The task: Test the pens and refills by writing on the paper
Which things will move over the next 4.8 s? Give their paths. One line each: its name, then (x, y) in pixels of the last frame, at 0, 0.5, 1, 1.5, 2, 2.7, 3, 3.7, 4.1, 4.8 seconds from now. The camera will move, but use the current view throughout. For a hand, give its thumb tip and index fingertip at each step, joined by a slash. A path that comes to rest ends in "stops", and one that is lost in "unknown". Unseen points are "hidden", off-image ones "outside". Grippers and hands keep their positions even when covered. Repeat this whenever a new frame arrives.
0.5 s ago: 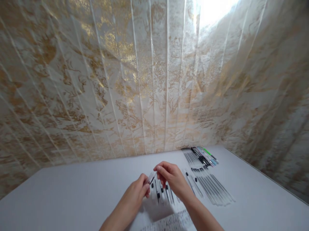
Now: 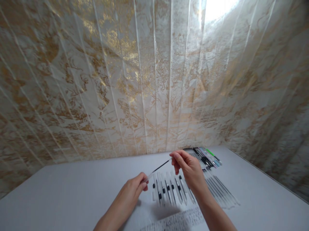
clear gel pen barrel: (147, 178) (145, 179) (145, 178) (143, 188) (149, 181) (148, 181) (149, 183) (148, 184) (148, 181) (195, 214)
black pen end plug: (154, 186) (154, 186) (154, 186) (153, 183) (159, 175) (157, 176) hidden hidden hidden hidden
left hand: (146, 182)/(147, 188) (145, 183)/(146, 190) (143, 181)/(145, 189) (141, 191)/(141, 197) (147, 183)/(151, 189) (149, 184)/(153, 191) (150, 186)/(155, 186) (150, 187)/(155, 186) (148, 184)/(154, 184) (155, 195)/(156, 185)
right hand: (174, 152)/(170, 158) (174, 154)/(170, 159) (159, 179)/(154, 176) (155, 184)/(152, 184) (160, 176)/(159, 175) (159, 178)/(157, 179) (157, 174)/(161, 187) (157, 173)/(160, 184) (156, 172)/(163, 182) (177, 211)/(174, 215)

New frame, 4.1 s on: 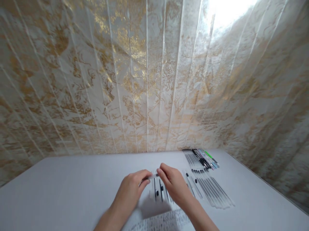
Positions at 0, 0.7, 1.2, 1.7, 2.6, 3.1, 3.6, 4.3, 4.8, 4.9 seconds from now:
clear gel pen barrel: (150, 178) (194, 211) (207, 228) (207, 230) (211, 222) (191, 207) (189, 178) (227, 190) stops
clear gel pen barrel: hidden (156, 180) (156, 180) (156, 180) (156, 180) (156, 180) (156, 180) (154, 181) (151, 178) (149, 179)
black ink refill: (155, 189) (155, 189) (155, 189) (155, 189) (155, 189) (155, 189) (155, 189) (155, 189) (156, 180) (155, 178)
left hand: (148, 181)/(154, 182) (154, 192)/(156, 183) (149, 200)/(151, 195) (147, 194)/(149, 190) (158, 198)/(159, 198) (168, 211)/(171, 212) (179, 207)/(178, 199) (154, 192)/(151, 177) (147, 185)/(147, 183) (143, 184)/(144, 186)
right hand: (157, 169)/(163, 179) (175, 208)/(173, 212) (189, 225)/outside (189, 225)/outside (191, 217)/(193, 225) (178, 207)/(178, 212) (190, 183)/(193, 196) (228, 185)/(223, 187) (201, 185)/(196, 185) (179, 188)/(173, 189)

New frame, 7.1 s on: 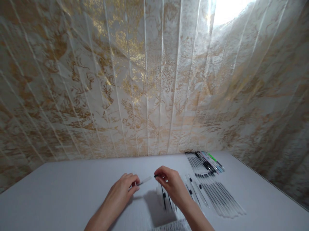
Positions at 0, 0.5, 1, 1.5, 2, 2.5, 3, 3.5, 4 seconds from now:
clear gel pen barrel: (142, 182) (144, 182) (145, 184) (149, 182) (152, 183) (152, 181) (152, 183) (152, 182) (164, 172)
left hand: (138, 187)/(139, 189) (140, 187)/(142, 190) (142, 187)/(144, 189) (146, 183)/(145, 186) (149, 185)/(148, 187) (149, 184)/(147, 186) (149, 184)/(147, 186) (148, 183)/(147, 185) (154, 187)/(155, 180)
right hand: (158, 178)/(155, 178) (157, 179)/(154, 178) (158, 180)/(156, 181) (160, 171)/(167, 188) (162, 170)/(165, 181) (163, 169)/(166, 181) (163, 171)/(165, 179) (162, 168)/(168, 185) (161, 166)/(157, 176)

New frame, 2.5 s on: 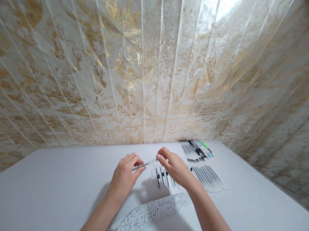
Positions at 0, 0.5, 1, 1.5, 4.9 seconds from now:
clear gel pen barrel: (146, 164) (146, 165) (146, 164) (158, 155) (168, 208)
left hand: (143, 167)/(141, 169) (143, 167)/(141, 169) (142, 166)/(141, 168) (149, 169)/(150, 163) unknown
right hand: (157, 154)/(159, 164) (157, 155)/(159, 162) (156, 153)/(161, 167) (156, 150)/(151, 160) (155, 217)/(157, 216)

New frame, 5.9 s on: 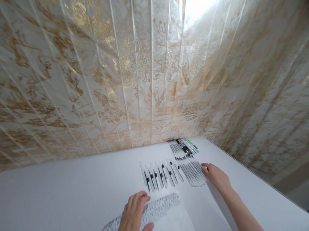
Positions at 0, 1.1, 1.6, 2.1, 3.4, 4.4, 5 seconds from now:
clear gel pen barrel: (143, 174) (133, 172) (131, 178) hidden (126, 175) (117, 181) (126, 178)
black ink refill: (147, 180) (147, 180) (147, 180) (132, 207) (136, 170) hidden hidden
black pen end plug: (148, 180) (148, 180) (148, 180) hidden hidden hidden (144, 172)
left hand: (148, 218)/(149, 199) (127, 181)/(135, 175) (124, 183)/(127, 183) unknown
right hand: (204, 167)/(201, 168) (157, 174)/(153, 175) (151, 168)/(148, 168) (146, 197)/(143, 196) (149, 165)/(148, 167) unknown

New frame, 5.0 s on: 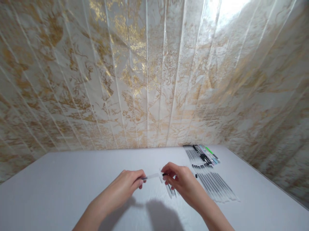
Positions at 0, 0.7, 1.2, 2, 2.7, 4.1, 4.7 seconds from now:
clear gel pen barrel: (147, 177) (149, 179) (151, 177) (149, 186) (152, 176) (150, 174) (151, 173)
left hand: (141, 181)/(143, 189) (145, 184)/(150, 190) (148, 180)/(152, 182) (151, 186)/(152, 199) (149, 181)/(150, 183) (147, 179)/(148, 182) (148, 178)/(149, 182)
right hand: (166, 177)/(162, 176) (164, 177)/(161, 178) (163, 166)/(171, 184) (165, 172)/(171, 182) (166, 164)/(172, 180) (163, 166)/(168, 177) (166, 163)/(169, 179)

